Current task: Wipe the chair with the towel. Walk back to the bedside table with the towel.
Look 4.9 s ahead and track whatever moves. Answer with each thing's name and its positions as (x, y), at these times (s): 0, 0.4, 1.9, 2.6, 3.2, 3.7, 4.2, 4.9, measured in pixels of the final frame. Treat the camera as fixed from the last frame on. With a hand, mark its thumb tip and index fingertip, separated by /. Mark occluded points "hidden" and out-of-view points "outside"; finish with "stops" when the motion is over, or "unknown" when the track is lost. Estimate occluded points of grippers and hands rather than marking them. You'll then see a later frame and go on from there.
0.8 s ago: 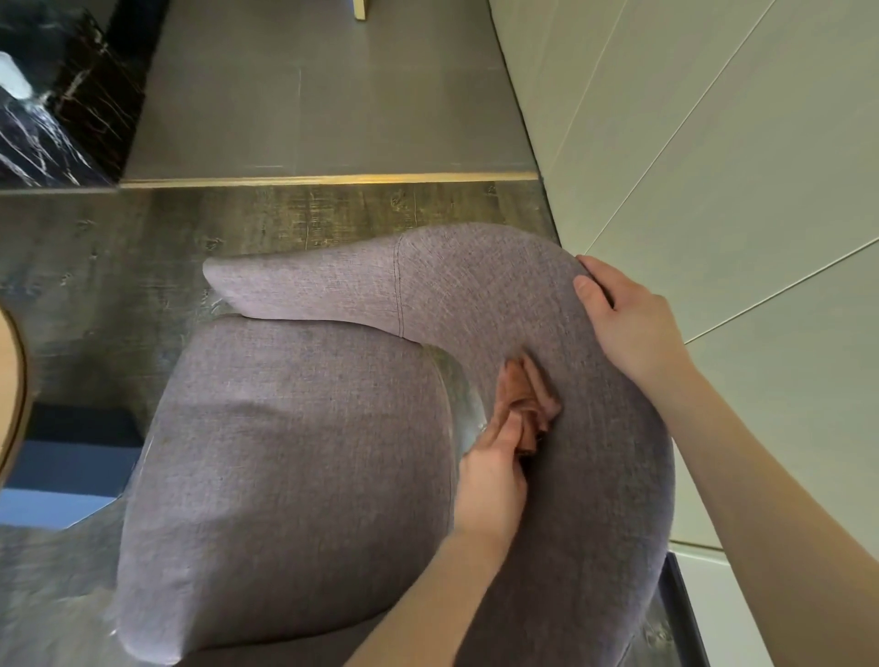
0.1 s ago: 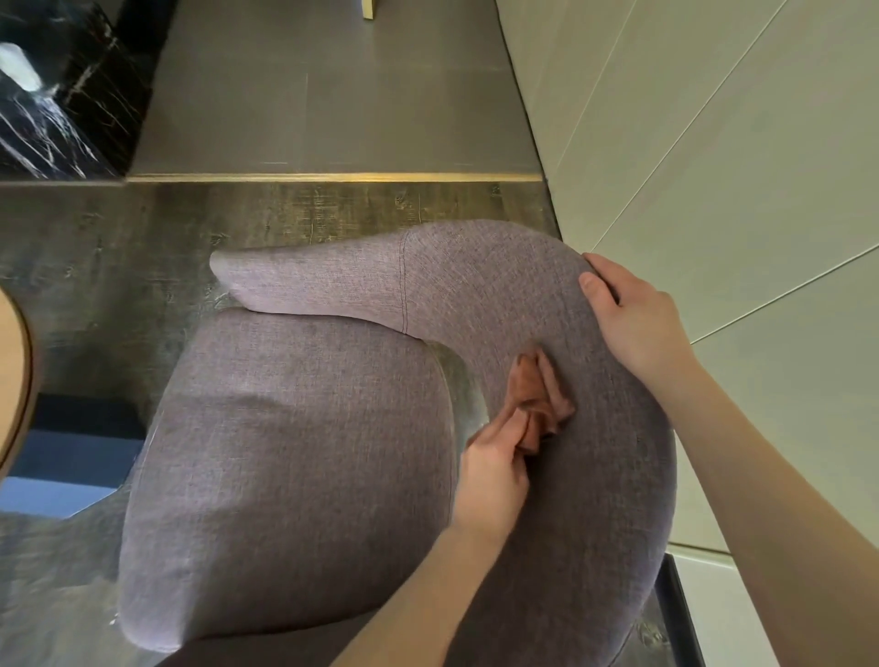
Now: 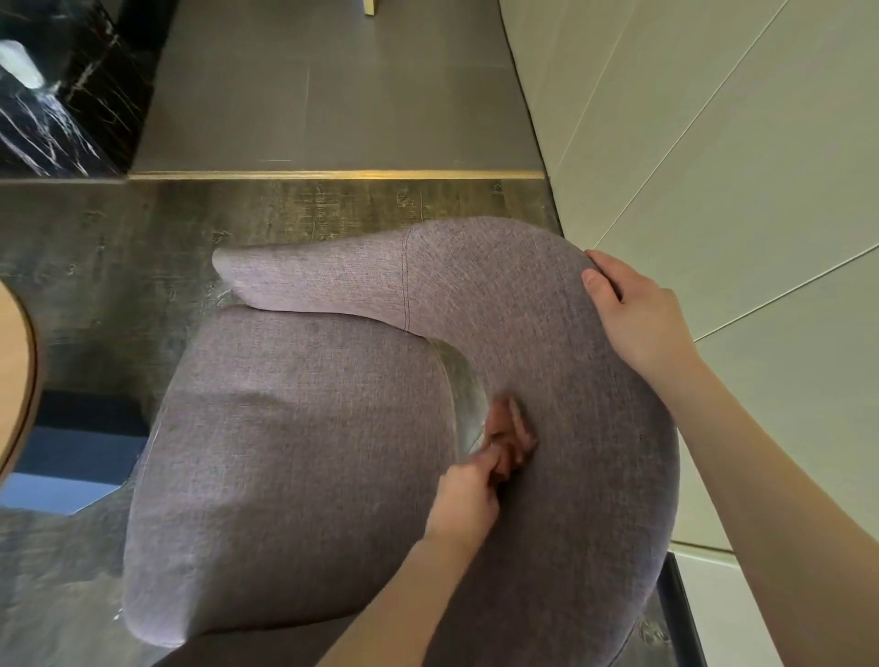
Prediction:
brown towel: (510, 436) (464, 385) (486, 208) hidden hidden hidden hidden hidden
left hand: (480, 479)/(500, 467) (445, 412)/(456, 375) (470, 149)/(481, 150) unknown
right hand: (589, 267)/(586, 247) (589, 266)/(587, 247) (509, 177)/(504, 145) unknown

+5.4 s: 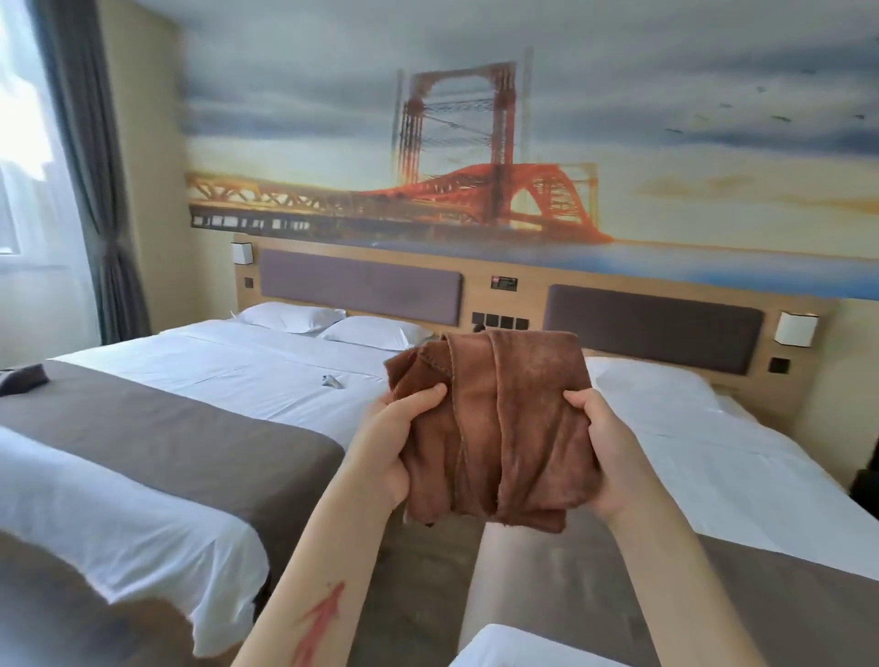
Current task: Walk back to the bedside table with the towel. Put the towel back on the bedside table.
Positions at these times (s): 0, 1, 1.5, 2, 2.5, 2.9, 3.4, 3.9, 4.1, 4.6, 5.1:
brown towel: (494, 428) (430, 292) (448, 281) (479, 278) (492, 277) (499, 270) (505, 273) (506, 308) (505, 325) (506, 346) (505, 359)
left hand: (450, 388)/(447, 378) (411, 269)/(415, 271) (440, 276)/(437, 266) (472, 274)/(471, 267) (487, 275)/(486, 268) (495, 268)/(494, 261) (500, 271)/(500, 265) (500, 305)/(500, 300) (499, 323)/(500, 318) (500, 344)/(501, 340) (498, 354)/(496, 352)
right hand: (554, 391)/(533, 399) (452, 281)/(449, 287) (465, 273)/(465, 270) (492, 271)/(491, 267) (504, 272)/(502, 268) (510, 266)/(508, 263) (515, 269)/(514, 267) (515, 305)/(515, 304) (514, 323)/(514, 323) (514, 345)/(513, 342) (516, 358)/(519, 358)

